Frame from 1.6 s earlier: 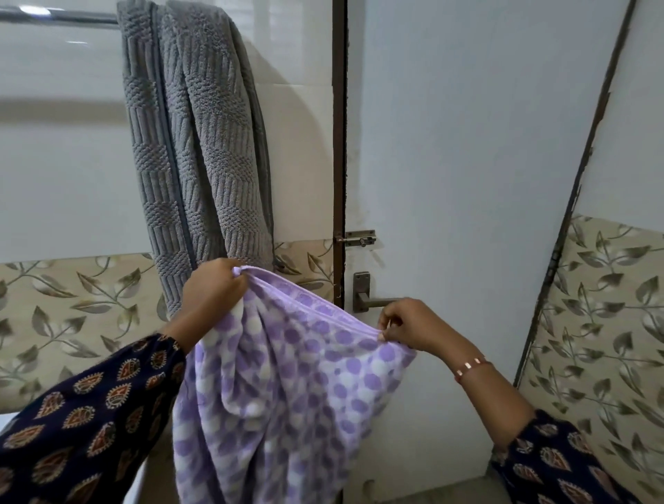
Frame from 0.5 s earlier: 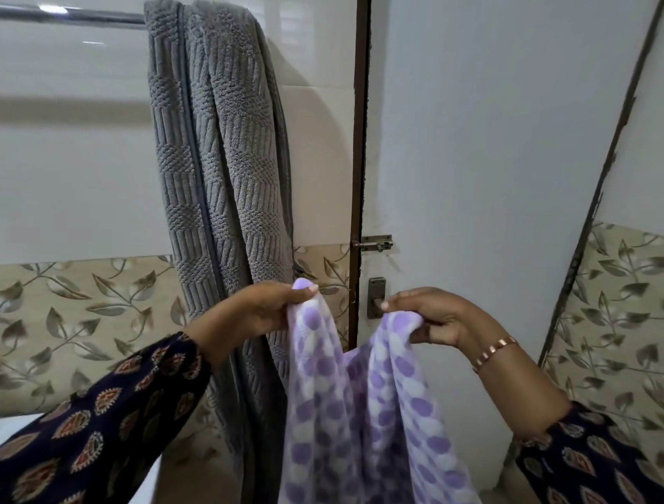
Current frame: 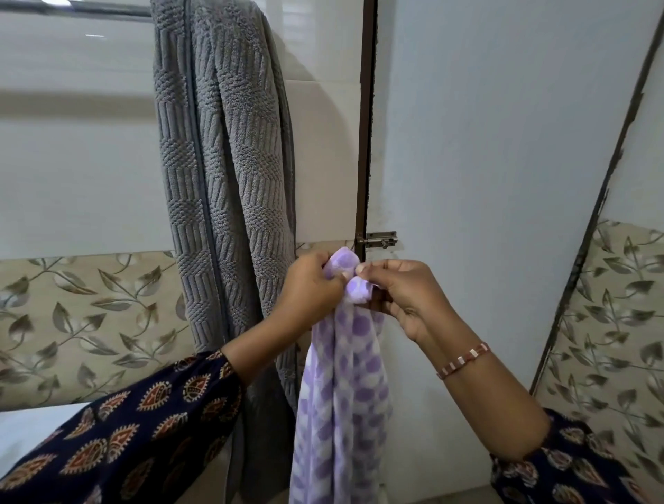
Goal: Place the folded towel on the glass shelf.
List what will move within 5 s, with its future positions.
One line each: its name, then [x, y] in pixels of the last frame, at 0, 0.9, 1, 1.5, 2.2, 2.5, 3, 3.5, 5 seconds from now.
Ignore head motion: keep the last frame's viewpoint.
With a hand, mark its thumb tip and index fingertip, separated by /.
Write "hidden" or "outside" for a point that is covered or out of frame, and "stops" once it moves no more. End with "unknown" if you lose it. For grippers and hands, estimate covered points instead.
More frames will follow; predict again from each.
purple and white polka-dot towel: [342, 390] [329, 386] [324, 381] [332, 376] [403, 368] [391, 366] [406, 342] [386, 321] [428, 280]
left hand: [347, 270]/[344, 273] [318, 266]/[325, 266] [297, 259]/[303, 255] [278, 257]/[280, 254] [305, 263]/[306, 265] [310, 257]/[313, 262] [352, 223]/[356, 238] [407, 208]/[384, 176] [386, 340]/[402, 314]
right hand: [357, 274]/[355, 274] [352, 367]/[350, 348] [369, 397]/[363, 370] [423, 327]/[440, 314] [476, 250]/[500, 263] [499, 294]/[533, 291] [459, 222]/[468, 220] [395, 150]/[406, 141] [394, 104]/[452, 83]

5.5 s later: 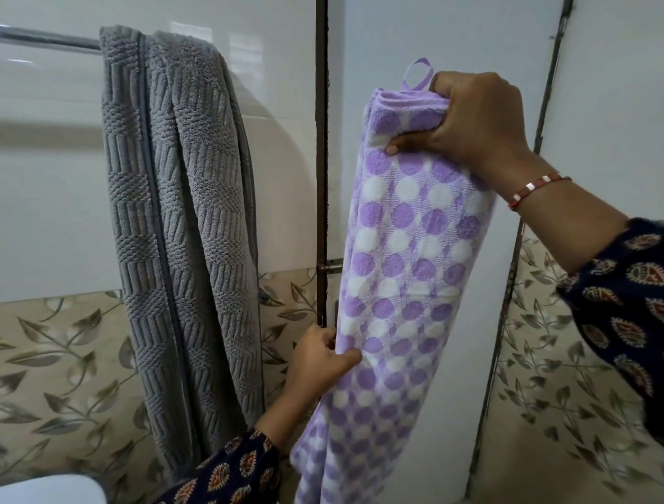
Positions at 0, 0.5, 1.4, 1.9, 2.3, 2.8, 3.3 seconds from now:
purple and white polka-dot towel: [399, 296] [396, 291] [379, 377] [355, 392] [343, 399] [346, 341] [363, 367]
left hand: [361, 353]/[353, 347] [360, 364]/[369, 344] [361, 312]/[368, 322] [326, 294]/[345, 305] [315, 300]/[316, 316] [344, 381]/[330, 366] [336, 319]/[338, 312]
right hand: [380, 133]/[420, 111] [358, 122]/[411, 92] [362, 247]/[395, 254] [399, 300]/[366, 329] [360, 311]/[353, 317] [362, 274]/[357, 276] [383, 264]/[379, 265]

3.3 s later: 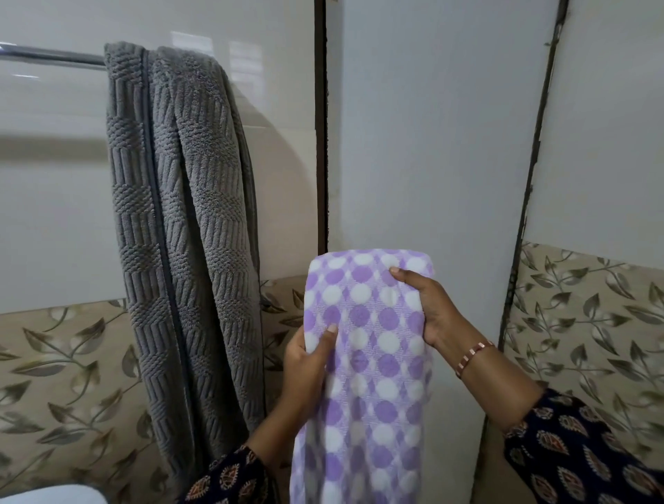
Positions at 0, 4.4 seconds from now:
purple and white polka-dot towel: [365, 374] outside
left hand: [338, 326]/[339, 320] outside
right hand: [384, 272]/[379, 272] [162, 421]/[182, 420]

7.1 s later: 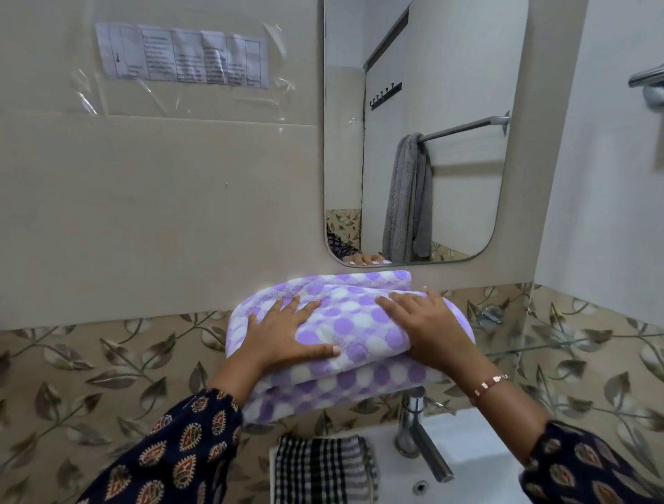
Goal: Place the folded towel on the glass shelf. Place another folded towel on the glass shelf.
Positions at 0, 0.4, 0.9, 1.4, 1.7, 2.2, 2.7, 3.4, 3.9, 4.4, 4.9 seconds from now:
left hand: [341, 353]/[323, 296] [343, 358]/[327, 297] [329, 320]/[316, 301] [339, 351]/[314, 297] [342, 354]/[313, 296] [332, 324]/[327, 292] outside unknown
right hand: [400, 324]/[386, 292] [430, 356]/[411, 321] [301, 318]/[320, 294] [356, 295]/[387, 310] [380, 290]/[399, 309] [432, 304]/[457, 306] outside unknown

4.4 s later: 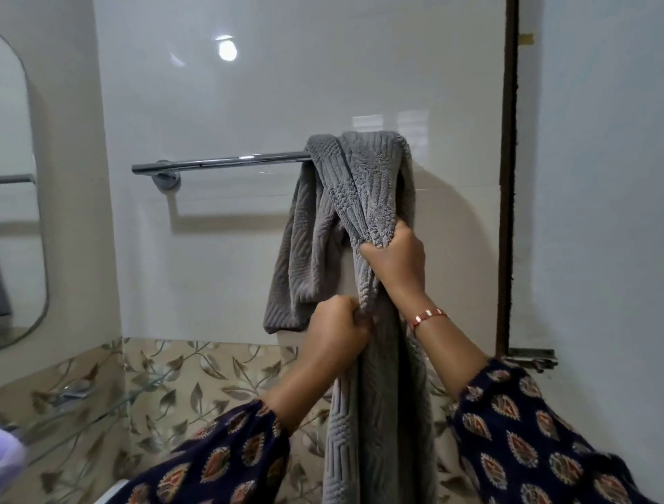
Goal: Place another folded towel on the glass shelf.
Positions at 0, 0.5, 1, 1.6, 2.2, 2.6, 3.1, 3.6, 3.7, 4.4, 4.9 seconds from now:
gray textured towel: [368, 296] [373, 304] [377, 292] [357, 437] outside outside outside outside outside outside outside
left hand: [373, 314]/[357, 332] [369, 208]/[321, 208] [365, 218]/[316, 169] [356, 340]/[355, 338] [450, 346]/[451, 341] [477, 405]/[494, 408] [631, 421]/[620, 447] outside/[610, 419] [617, 464]/[565, 429] [529, 454]/[494, 434] [481, 333]/[471, 361]
right hand: [365, 243]/[378, 226] [376, 285]/[389, 277] [368, 334]/[385, 330] [365, 391]/[376, 391] unknown

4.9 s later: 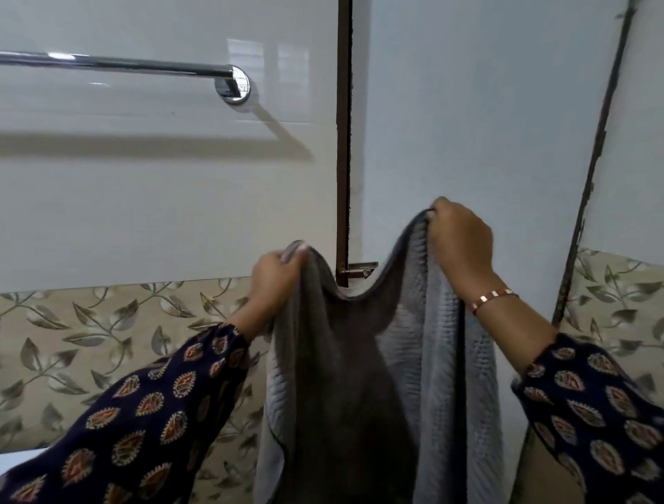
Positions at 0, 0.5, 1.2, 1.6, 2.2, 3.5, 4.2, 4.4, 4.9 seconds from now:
gray textured towel: [379, 379] [364, 370] [385, 391] [377, 395] [367, 394] [388, 404] [378, 403] [385, 401] [375, 412]
left hand: [307, 243]/[301, 267] [372, 209]/[377, 227] [384, 259]/[370, 272] [328, 236]/[324, 247] [344, 254]/[346, 265] [344, 293]/[344, 294] [335, 302]/[320, 316] [341, 281]/[347, 296] [388, 267]/[392, 274]
right hand: [439, 211]/[438, 215] [374, 266]/[377, 273] [364, 264]/[372, 259] [422, 344]/[435, 353] [411, 324]/[431, 331] [480, 296]/[481, 302] [393, 297]/[396, 301] [397, 302]/[403, 308] [396, 278]/[390, 278]

